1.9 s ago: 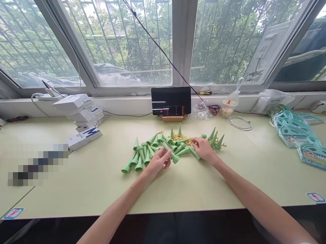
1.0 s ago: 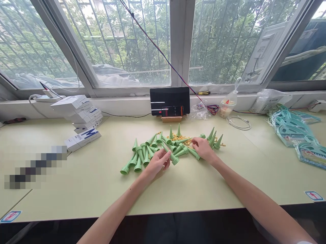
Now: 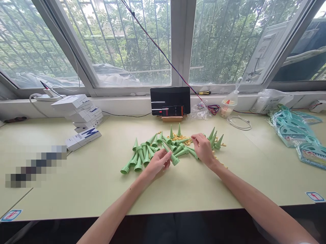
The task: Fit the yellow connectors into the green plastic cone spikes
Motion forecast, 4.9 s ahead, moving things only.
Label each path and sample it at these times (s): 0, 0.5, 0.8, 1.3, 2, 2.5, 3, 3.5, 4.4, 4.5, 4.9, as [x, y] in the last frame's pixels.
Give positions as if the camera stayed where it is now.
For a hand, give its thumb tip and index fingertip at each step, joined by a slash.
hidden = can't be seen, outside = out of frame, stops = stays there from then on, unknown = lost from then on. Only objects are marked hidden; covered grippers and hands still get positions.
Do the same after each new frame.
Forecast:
small yellow connector: [192, 138] [182, 146] [178, 153] [177, 156] stops
right hand: [194, 138]/[190, 140] [184, 147]/[181, 149] [180, 152]/[177, 154] [180, 153]/[176, 157] stops

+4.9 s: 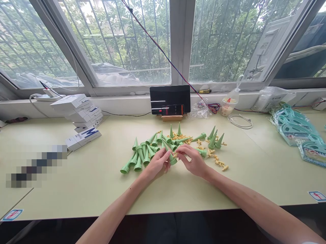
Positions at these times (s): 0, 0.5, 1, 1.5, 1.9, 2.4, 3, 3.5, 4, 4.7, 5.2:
left hand: [173, 151]/[171, 157] [174, 152]/[173, 154] [174, 152]/[173, 155] [174, 153]/[174, 155] [175, 154]/[175, 155] [174, 153]/[175, 155] [174, 153]/[173, 153] [175, 154]/[174, 155] [175, 154]/[174, 156] [178, 159]/[176, 158] [175, 163]/[176, 159]
right hand: [179, 154]/[175, 155] [178, 155]/[175, 154] [178, 155]/[175, 154] [177, 156]/[175, 155] [178, 155]/[175, 156] [178, 155]/[175, 155] [177, 155]/[177, 159] [177, 155]/[182, 162] [177, 154]/[184, 162] [176, 156]/[185, 166] [177, 156]/[184, 167]

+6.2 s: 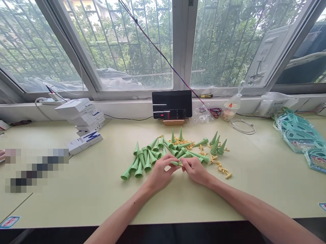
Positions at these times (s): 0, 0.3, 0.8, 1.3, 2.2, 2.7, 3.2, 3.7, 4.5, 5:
left hand: [179, 166]/[181, 163] [179, 165]/[180, 167] [179, 167]/[177, 174] [180, 169]/[177, 174] [181, 172]/[179, 173] [179, 172]/[179, 175] [181, 169]/[181, 169] [179, 170]/[178, 175] [180, 170]/[179, 174] [181, 170]/[180, 172]

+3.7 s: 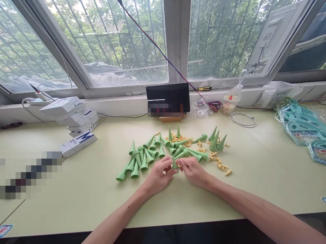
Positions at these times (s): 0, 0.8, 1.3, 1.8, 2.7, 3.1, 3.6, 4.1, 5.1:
left hand: [177, 169]/[176, 174] [177, 169]/[176, 173] [179, 170]/[177, 171] [180, 170]/[179, 170] [178, 170]/[173, 175] [179, 169]/[177, 171] [177, 170]/[174, 174] [177, 171]/[174, 175] [178, 170]/[180, 169]

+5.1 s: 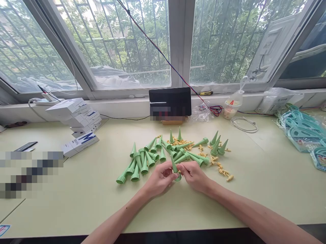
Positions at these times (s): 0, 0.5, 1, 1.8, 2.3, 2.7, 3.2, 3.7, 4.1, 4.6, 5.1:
left hand: [179, 174]/[181, 173] [177, 174]/[175, 179] [180, 174]/[181, 173] [180, 174]/[182, 174] [179, 175]/[177, 177] [178, 173]/[177, 177] [179, 174]/[177, 177] [180, 173]/[180, 173] [180, 174]/[179, 175] [179, 174]/[175, 178] [179, 173]/[179, 177]

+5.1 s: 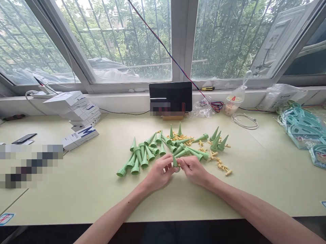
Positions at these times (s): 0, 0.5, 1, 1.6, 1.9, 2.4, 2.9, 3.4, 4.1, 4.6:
left hand: [178, 167]/[178, 171] [179, 168]/[180, 169] [179, 168]/[182, 167] [179, 168]/[182, 167] [179, 168]/[179, 171] [179, 168]/[180, 169] [180, 168]/[182, 168] [180, 168]/[183, 167] [178, 160]/[177, 162] [179, 163]/[179, 168]
right hand: [178, 160]/[185, 171] [178, 161]/[185, 171] [178, 161]/[186, 171] [178, 161]/[185, 171] [179, 159]/[185, 170] [178, 160]/[184, 171] [178, 161]/[184, 172] [177, 160]/[185, 172] [176, 161]/[186, 168] [176, 166]/[185, 172]

